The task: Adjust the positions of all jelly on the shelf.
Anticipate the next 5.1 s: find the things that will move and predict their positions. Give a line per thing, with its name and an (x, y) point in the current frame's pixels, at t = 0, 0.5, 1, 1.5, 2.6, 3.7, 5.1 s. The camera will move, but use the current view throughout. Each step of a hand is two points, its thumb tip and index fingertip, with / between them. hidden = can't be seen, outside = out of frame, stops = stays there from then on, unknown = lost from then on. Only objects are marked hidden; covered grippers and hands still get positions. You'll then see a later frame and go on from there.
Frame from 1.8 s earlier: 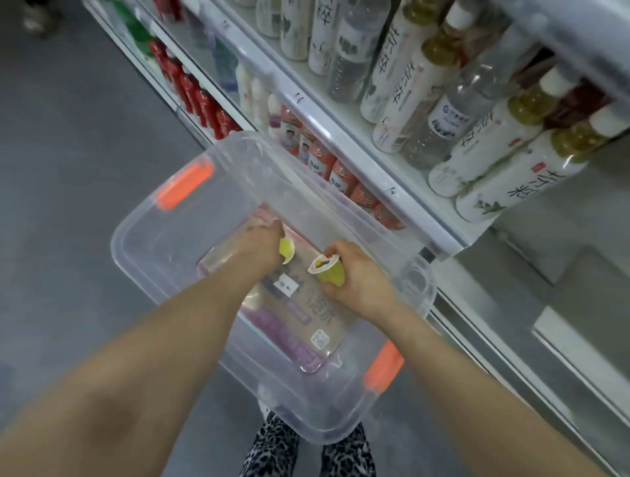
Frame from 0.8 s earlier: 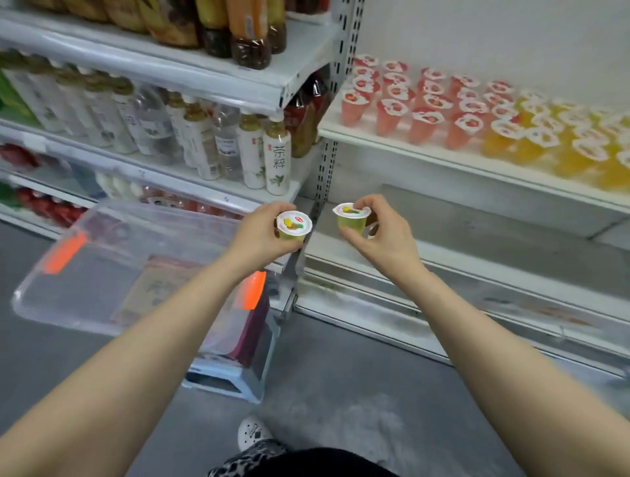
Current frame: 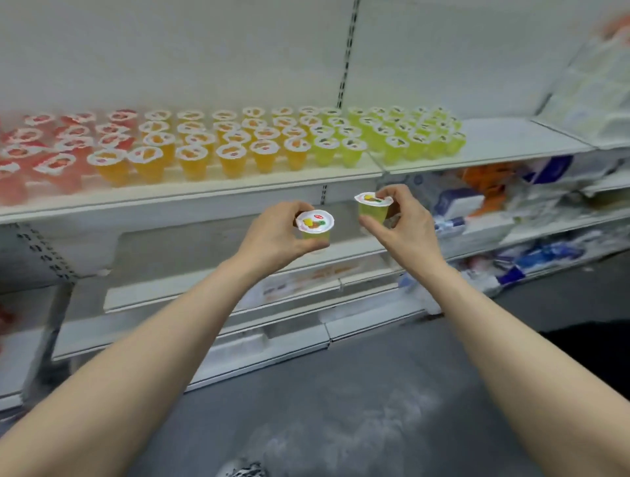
green pineapple jelly cup: (373, 206) (447, 162) (500, 114) (477, 128) (486, 138) stops
green pineapple jelly cup: (315, 224) (397, 167) (429, 109) (429, 102) (472, 127) stops
left hand: (328, 243)/(316, 218) (409, 179)/(401, 157) (445, 115)/(434, 99) (451, 106)/(436, 90) (492, 148)/(479, 133) (475, 145)/(460, 138) (432, 106)/(419, 105)
right hand: (363, 218)/(378, 201) (435, 171)/(452, 158) (488, 116)/(505, 111) (468, 136)/(475, 126) (501, 125)/(493, 115) (491, 134)/(485, 132) (436, 110)/(437, 106)

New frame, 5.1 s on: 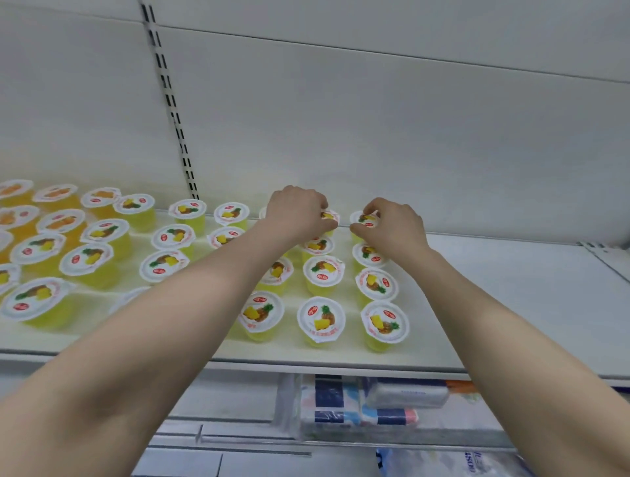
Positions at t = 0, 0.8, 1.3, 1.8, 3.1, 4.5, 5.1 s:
green pineapple jelly cup: (205, 310) (205, 310) (205, 310) (205, 310) (210, 320) stops
green pineapple jelly cup: (231, 214) (231, 214) (231, 214) (231, 214) (231, 214) (247, 209) (252, 206)
left hand: (335, 217)/(324, 207) (314, 249)/(326, 234) (328, 241)/(327, 230) (339, 280)/(329, 254) (209, 341)/(205, 300) (252, 209)/(236, 198) (249, 241)/(246, 218)
right hand: (352, 223)/(366, 213) (358, 252)/(374, 239) (361, 257)/(388, 253) (357, 279)/(378, 266) (239, 338)/(265, 306) (262, 215)/(281, 203) (249, 240)/(274, 225)

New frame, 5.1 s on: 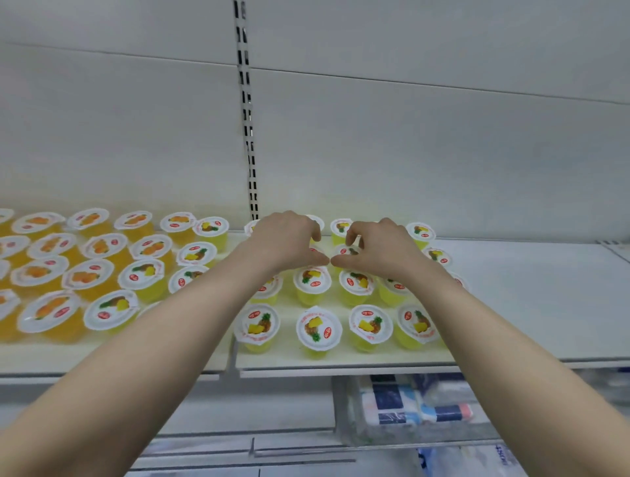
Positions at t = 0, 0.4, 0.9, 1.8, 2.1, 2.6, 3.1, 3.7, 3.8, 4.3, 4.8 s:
left hand: (328, 256)/(318, 235) (322, 250)/(316, 228) (327, 252)/(316, 240) (248, 274)/(250, 254) (207, 321)/(211, 293) (206, 311)/(211, 286) (214, 268)/(212, 249) (206, 246)/(205, 237) (205, 244)/(205, 238) (209, 254)/(214, 248) (194, 271)/(206, 267)
right hand: (331, 255)/(347, 240) (338, 245)/(351, 232) (342, 269)/(356, 260) (296, 284)/(301, 269) (241, 347)/(258, 303) (246, 299)/(269, 276) (239, 255)/(270, 240) (245, 231)/(266, 221) (248, 228)/(266, 220) (243, 253)/(264, 237) (245, 271)/(260, 263)

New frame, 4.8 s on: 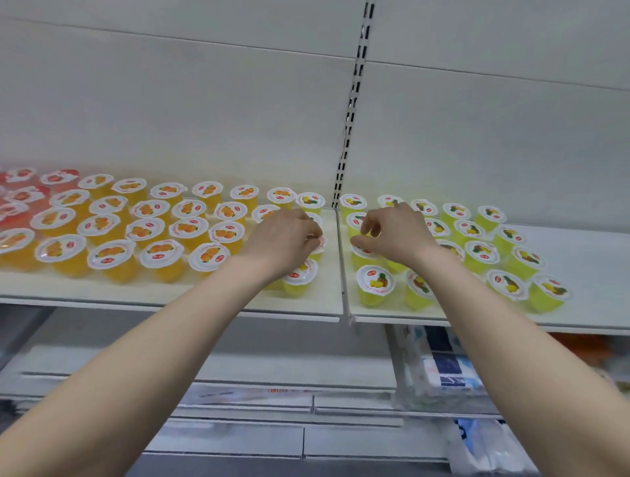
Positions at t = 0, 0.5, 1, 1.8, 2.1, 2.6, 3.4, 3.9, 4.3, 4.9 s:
green pineapple jelly cup: hidden (260, 264) (262, 269) (266, 278) stops
left hand: (317, 233)/(320, 231) (262, 246)/(269, 235) (267, 278)/(273, 246) (278, 239)/(269, 224) (277, 221)/(265, 215) (291, 196)/(289, 182) (279, 210)/(276, 199) (281, 216)/(278, 203) (274, 191)/(280, 186) (270, 197)/(286, 190)
right hand: (353, 236)/(363, 232) (282, 277)/(297, 257) (297, 284)/(305, 260) (299, 250)/(312, 234) (309, 213)/(318, 206) (301, 202)/(317, 194) (292, 226)/(309, 210) (298, 218)/(316, 207) (314, 198)/(326, 190) (302, 197)/(316, 188)

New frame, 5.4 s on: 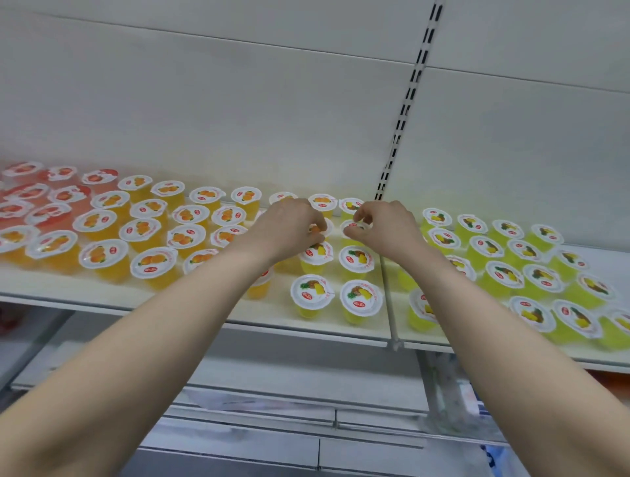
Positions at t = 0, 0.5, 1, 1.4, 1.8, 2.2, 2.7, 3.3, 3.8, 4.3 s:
orange jelly cup: hidden (214, 282) (209, 269) (214, 280) stops
left hand: (325, 228)/(327, 221) (264, 228)/(268, 219) (213, 283)/(216, 254) (211, 293)/(220, 266) (222, 238)/(220, 224) (235, 244)/(231, 223) (231, 212)/(232, 197) (237, 203)/(237, 198) (251, 195)/(248, 183) (168, 181)/(172, 167)
right hand: (346, 225)/(356, 218) (323, 228)/(326, 218) (231, 282)/(253, 259) (236, 299)/(257, 275) (251, 244)/(272, 232) (246, 248)/(269, 238) (255, 219)/(272, 207) (274, 195)/(285, 189) (269, 199)/(286, 190) (202, 182)/(218, 172)

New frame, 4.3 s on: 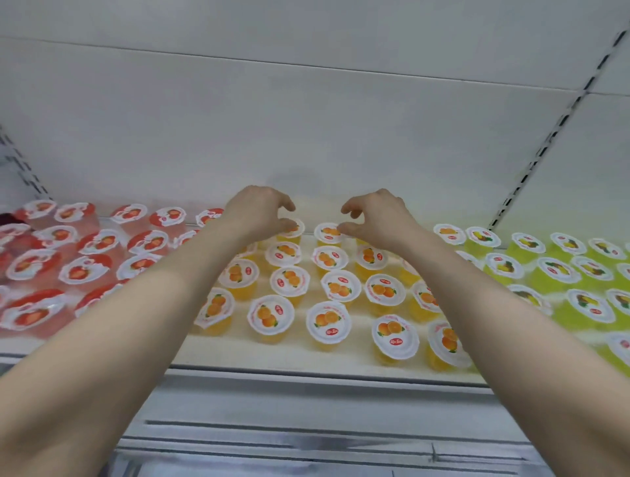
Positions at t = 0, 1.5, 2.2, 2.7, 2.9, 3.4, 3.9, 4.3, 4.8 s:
orange jelly cup: (328, 325) (328, 325) (326, 324) (333, 339) stops
orange jelly cup: (270, 318) (270, 318) (278, 313) (282, 317) (280, 320) (280, 320) (280, 320) (280, 320) hidden
left hand: (297, 222)/(291, 205) (285, 254)/(292, 238) (285, 341)/(277, 296) (292, 340)/(278, 302) (287, 292)/(280, 270) (302, 284)/(304, 265) (291, 276)/(289, 259) (178, 289)/(174, 275) (163, 320)/(163, 295)
right hand: (336, 222)/(343, 208) (311, 257)/(329, 239) (302, 340)/(328, 313) (311, 344)/(333, 320) (333, 297)/(349, 285) (319, 287)/(335, 272) (316, 283)/(331, 268) (234, 297)/(245, 277) (185, 322)/(214, 299)

